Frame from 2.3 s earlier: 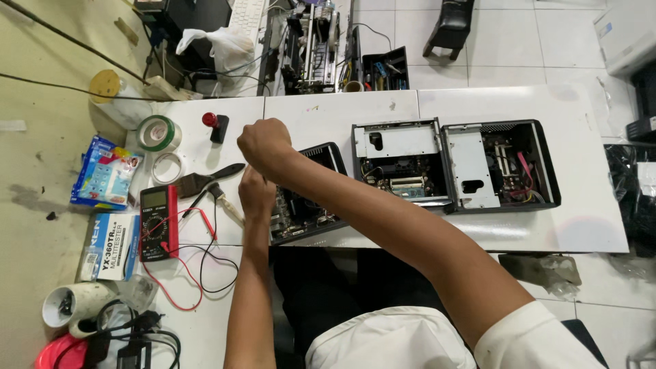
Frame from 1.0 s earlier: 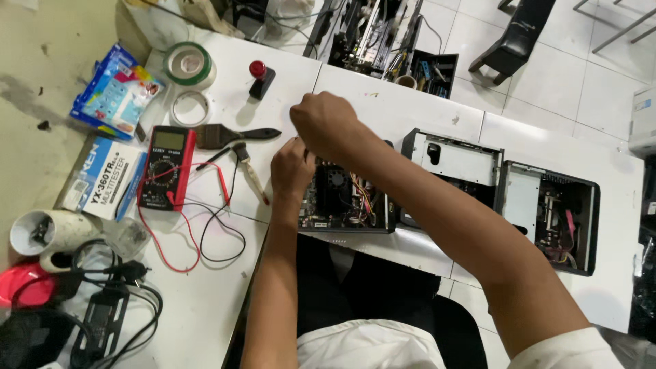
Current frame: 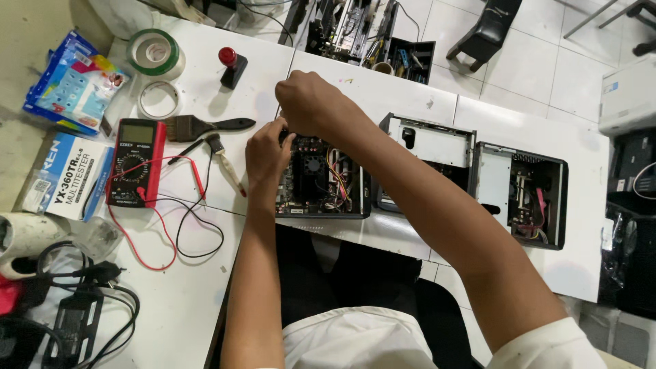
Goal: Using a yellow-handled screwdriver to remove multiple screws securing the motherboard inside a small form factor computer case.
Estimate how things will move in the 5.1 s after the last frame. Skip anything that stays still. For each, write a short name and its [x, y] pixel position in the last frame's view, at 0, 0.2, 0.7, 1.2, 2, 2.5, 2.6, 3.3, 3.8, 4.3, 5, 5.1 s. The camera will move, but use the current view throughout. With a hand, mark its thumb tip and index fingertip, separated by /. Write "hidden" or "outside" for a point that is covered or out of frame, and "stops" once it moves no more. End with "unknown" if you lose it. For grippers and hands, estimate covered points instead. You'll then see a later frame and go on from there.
yellow-handled screwdriver: hidden hidden hidden hidden hidden hidden hidden hidden hidden [363, 94] [469, 94] [463, 96]
green-handled screwdriver: hidden hidden hidden hidden hidden hidden hidden [328, 93] [204, 193] hidden hidden hidden
open black computer case with motherboard and fan: [322, 175] [322, 172] [322, 171] [323, 174] [322, 172] [324, 166] [323, 165] [328, 153] [340, 149] [334, 152] stops
left hand: [294, 135]/[287, 129] [291, 137]/[287, 125] [286, 130]/[283, 135] [289, 131]/[285, 134] [284, 132]/[279, 138] [296, 123]/[292, 122] [298, 122]/[295, 116] [298, 113]/[307, 114] [300, 111]/[312, 113] [298, 109]/[312, 108] [357, 118]/[359, 116] [355, 124]/[357, 118]
right hand: [292, 113]/[299, 112] [289, 113]/[298, 112] [278, 91]/[287, 106] [295, 95]/[298, 106] [288, 86]/[283, 94] [308, 90]/[310, 94] [297, 88]/[310, 97] [336, 83]/[342, 86] [230, 186]/[225, 181] [376, 95]/[370, 86] [469, 96]/[467, 88] [463, 98]/[463, 90]

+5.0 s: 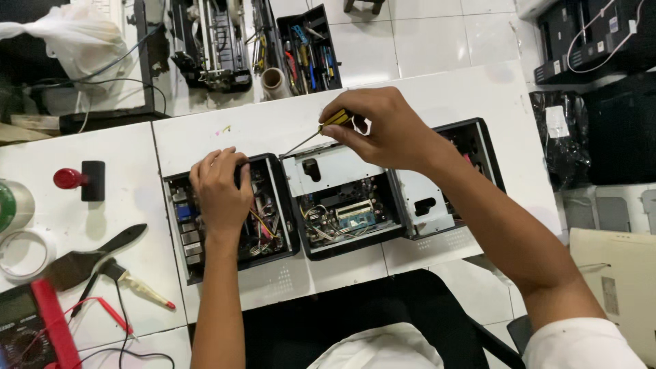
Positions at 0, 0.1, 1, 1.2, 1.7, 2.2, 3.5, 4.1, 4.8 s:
yellow-handled screwdriver: [324, 126] [320, 129] [150, 196] [140, 210] [141, 214] hidden outside outside outside
green-handled screwdriver: hidden hidden outside outside outside outside outside [159, 261] hidden
open black computer case with motherboard and fan: [232, 217] [230, 219] [235, 228] [235, 231] [235, 227] [243, 222] [240, 211] [240, 211] [237, 222]
left hand: [244, 165]/[246, 162] [248, 168]/[246, 163] [166, 192]/[171, 190] [163, 197]/[168, 191] [152, 194]/[163, 190] [162, 193]/[169, 190] outside [172, 280]/[150, 265] [170, 231]/[144, 205]
right hand: [325, 128]/[319, 120] [321, 131]/[315, 123] [153, 200]/[144, 194] [142, 215]/[132, 208] [144, 210]/[150, 201] [151, 213]/[161, 211] outside [186, 254]/[174, 249] [205, 201]/[202, 197]

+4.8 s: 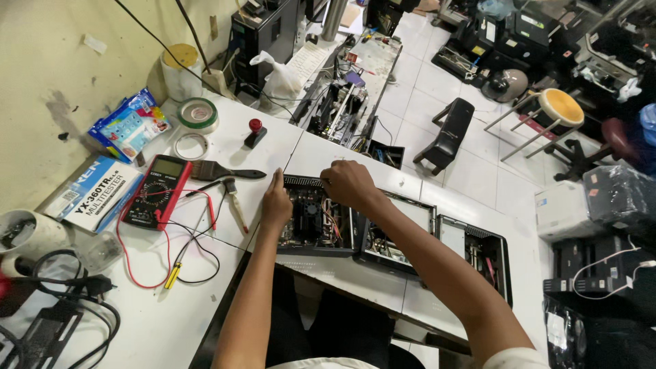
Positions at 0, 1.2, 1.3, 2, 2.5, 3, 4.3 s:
left hand: [282, 191]/[281, 169] [281, 189]/[279, 168] [281, 189]/[279, 168] [283, 192]/[290, 171] [292, 187]/[294, 181] [291, 190]/[293, 184] [293, 183]/[290, 183]
right hand: [324, 182]/[321, 181] [317, 176]/[319, 177] [317, 176]/[319, 176] [314, 165]/[323, 170] [300, 170]/[307, 170] [294, 171]/[299, 174] [286, 170]/[291, 160]

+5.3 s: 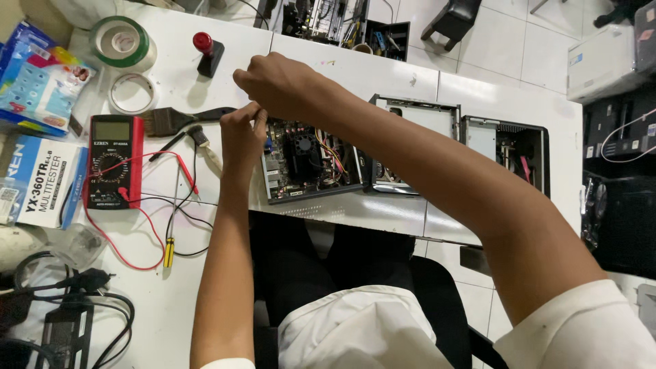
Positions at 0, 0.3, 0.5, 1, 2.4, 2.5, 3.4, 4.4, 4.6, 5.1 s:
green-handled screwdriver: hidden hidden hidden hidden hidden hidden [307, 99] [370, 117] [370, 116] [348, 114]
left hand: [264, 109]/[262, 118] [260, 105]/[261, 115] [265, 107]/[262, 119] [330, 179]/[260, 141] [333, 182]/[274, 155] [333, 181]/[276, 155] [316, 180]/[293, 161] [320, 147]/[330, 132] [318, 146]/[326, 130] [319, 147]/[324, 125]
right hand: [262, 87]/[260, 88] [254, 89]/[261, 85] [259, 84]/[270, 86] [278, 98]/[284, 92] [283, 96]/[297, 104] [290, 89]/[300, 97] [308, 102]/[301, 102] [368, 118]/[370, 117] [366, 120]/[369, 119] [346, 125]/[349, 119]

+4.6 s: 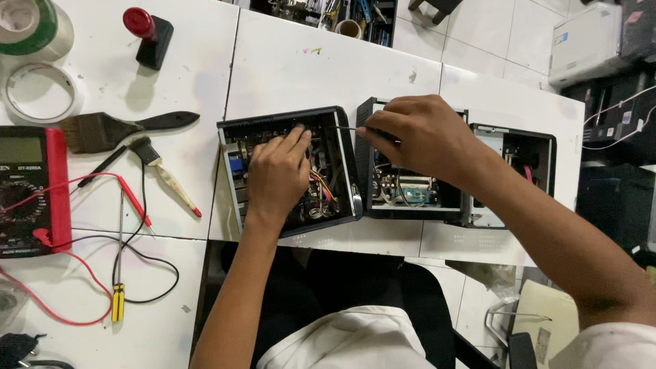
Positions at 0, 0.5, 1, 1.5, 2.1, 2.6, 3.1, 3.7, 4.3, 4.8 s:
green-handled screwdriver: [369, 130] [342, 130] [345, 145] [347, 151] [342, 122] [338, 99] [344, 99] [352, 99] [340, 109] [361, 114]
left hand: [301, 156]/[310, 136] [302, 156]/[308, 130] [303, 153]/[306, 130] [300, 151]/[307, 132] [302, 155]/[307, 131] [303, 153]/[307, 130] [342, 112]/[340, 107] [343, 115]/[338, 119] [317, 134]/[326, 116] [255, 149]/[259, 134]
right hand: [364, 137]/[368, 134] [340, 145]/[343, 134] [352, 164]/[351, 155] [358, 170]/[355, 168] [363, 86]/[370, 113] [357, 82]/[367, 80] [348, 110]/[356, 90] [351, 100]/[370, 103] [342, 100]/[372, 109] [361, 120]/[359, 108]

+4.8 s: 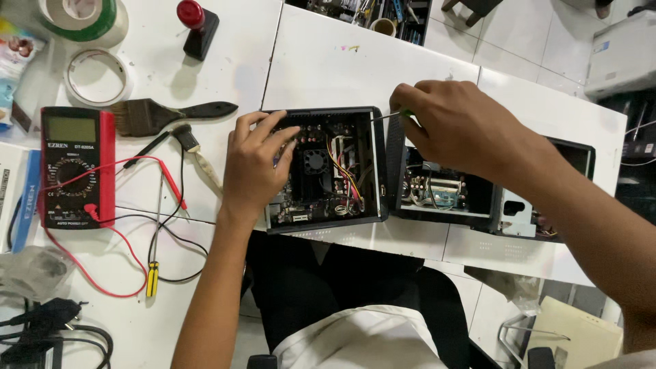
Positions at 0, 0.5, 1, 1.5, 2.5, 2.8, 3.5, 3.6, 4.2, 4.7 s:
green-handled screwdriver: [401, 114] [415, 115] [345, 119] [332, 114] hidden hidden [421, 172] [424, 186] [429, 161] [411, 149]
left hand: [292, 142]/[297, 127] [265, 115]/[278, 99] [260, 107]/[272, 94] [259, 106]/[272, 95] [260, 112]/[267, 116] [263, 108]/[273, 98] [261, 102]/[271, 99] stops
right hand: [401, 120]/[399, 108] [404, 127]/[401, 114] [338, 120]/[338, 113] [325, 113]/[328, 105] [288, 99]/[297, 112] [291, 99]/[312, 90] [420, 184]/[408, 169] [421, 195]/[412, 180] [423, 163]/[421, 154] [406, 153]/[405, 147]

